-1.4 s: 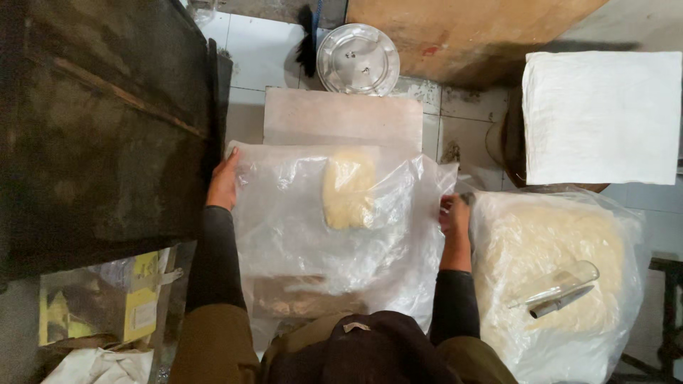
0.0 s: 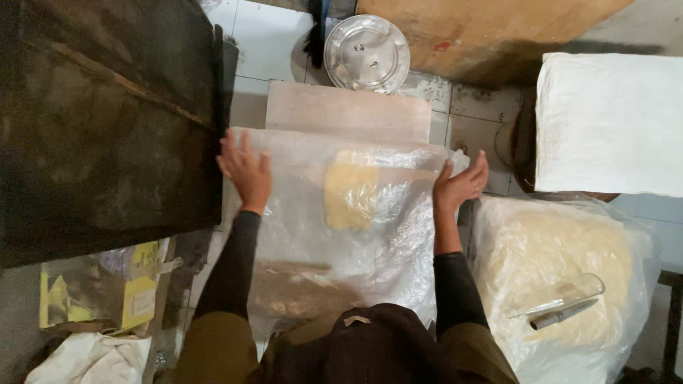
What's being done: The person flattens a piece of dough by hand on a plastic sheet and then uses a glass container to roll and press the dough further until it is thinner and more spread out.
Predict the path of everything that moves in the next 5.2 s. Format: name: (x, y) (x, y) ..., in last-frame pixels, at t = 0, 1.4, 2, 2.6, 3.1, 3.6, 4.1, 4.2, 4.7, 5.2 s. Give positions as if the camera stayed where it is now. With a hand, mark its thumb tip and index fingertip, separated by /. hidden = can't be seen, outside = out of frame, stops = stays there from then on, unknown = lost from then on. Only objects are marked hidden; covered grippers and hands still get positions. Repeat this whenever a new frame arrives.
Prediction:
small piece of yellow dough: (351, 190) (351, 190) (351, 190) (350, 189) (347, 182) (348, 174) (350, 190) (348, 193) (347, 189) (344, 177)
clear glass bottle: (559, 297) (570, 297) (513, 224) (360, 217) (354, 182) (357, 156) (364, 201) (360, 206) (360, 207) (353, 161)
left hand: (267, 156)/(246, 137) (331, 201)/(316, 174) (319, 214)/(309, 196) (335, 210)/(332, 194) (333, 164)/(329, 169) (328, 131)/(324, 139) (334, 188)/(325, 180) (332, 218)/(317, 200) (346, 249)/(348, 227) (347, 237)/(350, 214)
right hand: (441, 163)/(471, 153) (533, 284)/(583, 297) (487, 244)/(522, 235) (358, 225)/(364, 199) (361, 172)/(368, 176) (369, 135)/(374, 143) (347, 203)/(362, 175) (349, 218)/(359, 186) (339, 213)/(337, 184) (327, 175)/(331, 146)

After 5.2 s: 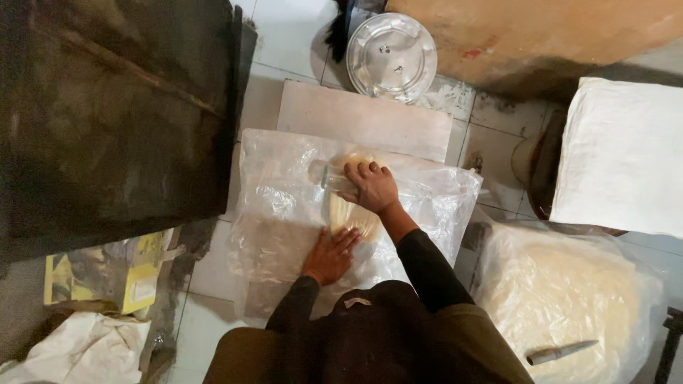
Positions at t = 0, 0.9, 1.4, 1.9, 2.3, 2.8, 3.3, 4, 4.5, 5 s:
clear glass bottle: (368, 186) (370, 242) (365, 187) (365, 220) (367, 168) (373, 220) (402, 207) (378, 182) (390, 185) (366, 171)
left hand: (352, 259)/(358, 236) (350, 283)/(356, 261) (349, 272)/(357, 250) (349, 275)/(356, 252) (352, 277)/(358, 254) (350, 290)/(359, 269) (348, 296)/(352, 293) (354, 301)/(354, 293) (339, 230)/(330, 203) (338, 227)/(330, 200)
right hand: (339, 195)/(348, 166) (343, 249)/(352, 221) (333, 196)/(349, 168) (337, 229)/(348, 203) (334, 178)/(352, 150) (351, 214)/(374, 197) (391, 184)/(411, 182) (365, 165)/(390, 159) (396, 168)/(403, 167) (353, 158)/(377, 131)

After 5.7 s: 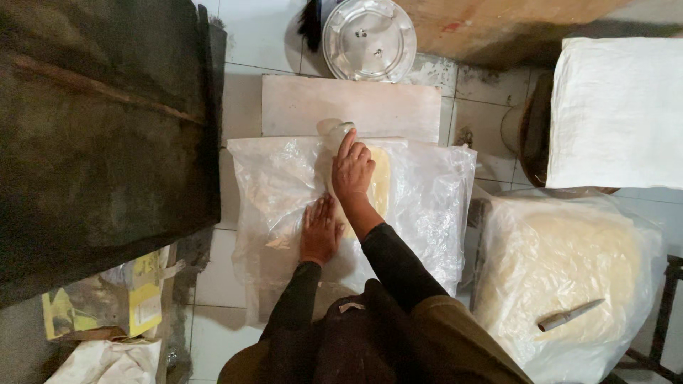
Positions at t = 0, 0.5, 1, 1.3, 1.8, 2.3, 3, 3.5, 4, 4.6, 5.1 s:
small piece of yellow dough: (361, 193) (359, 191) (362, 211) (359, 205) (362, 208) (358, 205) (361, 204) (358, 199) (356, 197) stops
clear glass bottle: (352, 171) (351, 173) (363, 216) (355, 189) (358, 184) (357, 228) (382, 238) (389, 182) (394, 173) (382, 153) (369, 226)
left hand: (343, 225)/(332, 199) (343, 223)/(331, 198) (352, 278)/(357, 255) (350, 275)/(355, 253) (353, 276)/(359, 254) (350, 281)/(354, 261) (352, 278)/(358, 258) (351, 273)/(357, 250) stops
right hand: (336, 159)/(355, 130) (329, 175)/(338, 142) (335, 231)/(335, 200) (326, 197)/(327, 170) (330, 198)/(332, 169) (328, 237)/(328, 213) (356, 237)/(356, 212) (355, 188)/(367, 161) (355, 182)/(367, 152) (346, 165)/(356, 133) (339, 238)/(343, 211)

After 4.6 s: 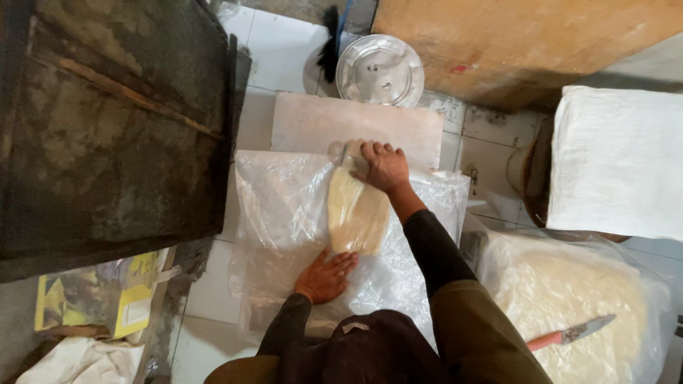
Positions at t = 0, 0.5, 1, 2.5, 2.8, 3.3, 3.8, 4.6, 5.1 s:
clear glass bottle: (388, 166) (371, 235) (364, 174) (408, 249) (360, 244) (421, 259) (376, 235) (402, 255) (398, 300)
left hand: (347, 281)/(354, 258) (349, 280)/(356, 259) (350, 275)/(357, 253) (350, 284)/(355, 260) (350, 283)/(350, 265) (347, 279)/(350, 260) (336, 252)/(334, 229) (337, 251)/(335, 227) (327, 237)/(323, 216)
right hand: (353, 175)/(365, 145) (341, 245)/(346, 219) (329, 179)/(342, 152) (378, 255)/(388, 228) (334, 254)/(335, 231) (388, 244)/(413, 230) (350, 218)/(375, 206) (392, 230)/(419, 225) (407, 277)/(414, 274)

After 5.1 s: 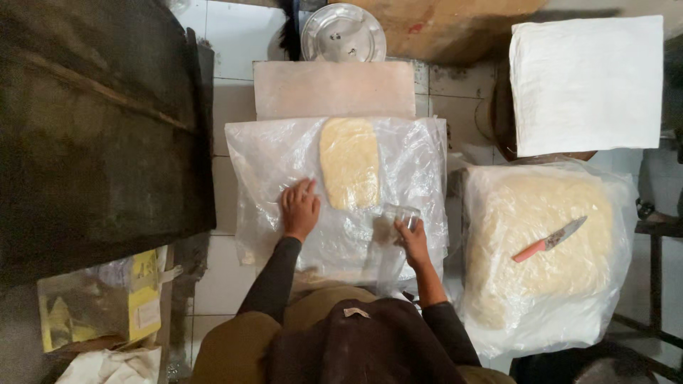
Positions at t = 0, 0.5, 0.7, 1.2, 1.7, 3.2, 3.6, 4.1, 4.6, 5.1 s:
small piece of yellow dough: (350, 163) (350, 163) (341, 160) (246, 148) (309, 202) (345, 219) (346, 219) (345, 221) stops
clear plastic sheet: (339, 203) (334, 202) (332, 197) (306, 142) (316, 157) (329, 169) stops
clear glass bottle: (395, 247) (432, 286) (430, 286) (427, 274) (434, 255) (359, 260) (359, 252) (356, 237) stops
left hand: (319, 198)/(313, 180) (313, 126)/(304, 117) (306, 121)/(300, 118) (208, 179)/(209, 185) (340, 235)/(335, 236) (326, 258)/(322, 247) (337, 256)/(337, 246) (327, 214)/(323, 221) (349, 277)/(349, 271) (365, 270)/(362, 257)
right hand: (399, 224)/(405, 221) (437, 272)/(444, 270) (436, 271)/(441, 271) (429, 258)/(438, 258) (442, 233)/(452, 229) (337, 272)/(333, 244) (350, 265)/(357, 239) (349, 225)/(356, 221) (334, 253)/(334, 225) (327, 253)/(329, 229)

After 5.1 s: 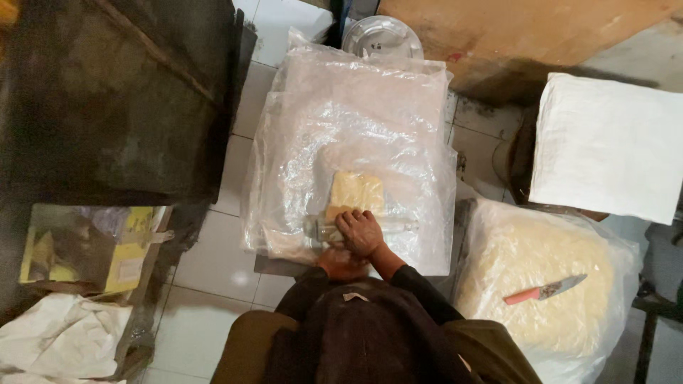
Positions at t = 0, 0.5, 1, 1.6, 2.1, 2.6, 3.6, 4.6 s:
small piece of yellow dough: (354, 213) (356, 209) (352, 200) (358, 200) (356, 206) (355, 205) (355, 195) (354, 208)
clear glass bottle: (364, 227) (376, 215) (364, 199) (375, 193) (372, 209) (374, 227) (362, 194) (384, 233)
left hand: (366, 267)/(365, 254) (371, 274)/(383, 253) (367, 263)/(376, 239) (367, 258)/(376, 234) (366, 267)/(372, 241) (365, 268)/(370, 243) (366, 258)/(372, 232) (360, 273)/(367, 246)
right hand: (333, 240)/(340, 216) (344, 218)/(356, 197) (330, 210)/(342, 188) (340, 205)/(352, 183) (339, 216)/(351, 195) (340, 231)/(352, 208) (331, 208)/(338, 185) (351, 236)/(367, 214)

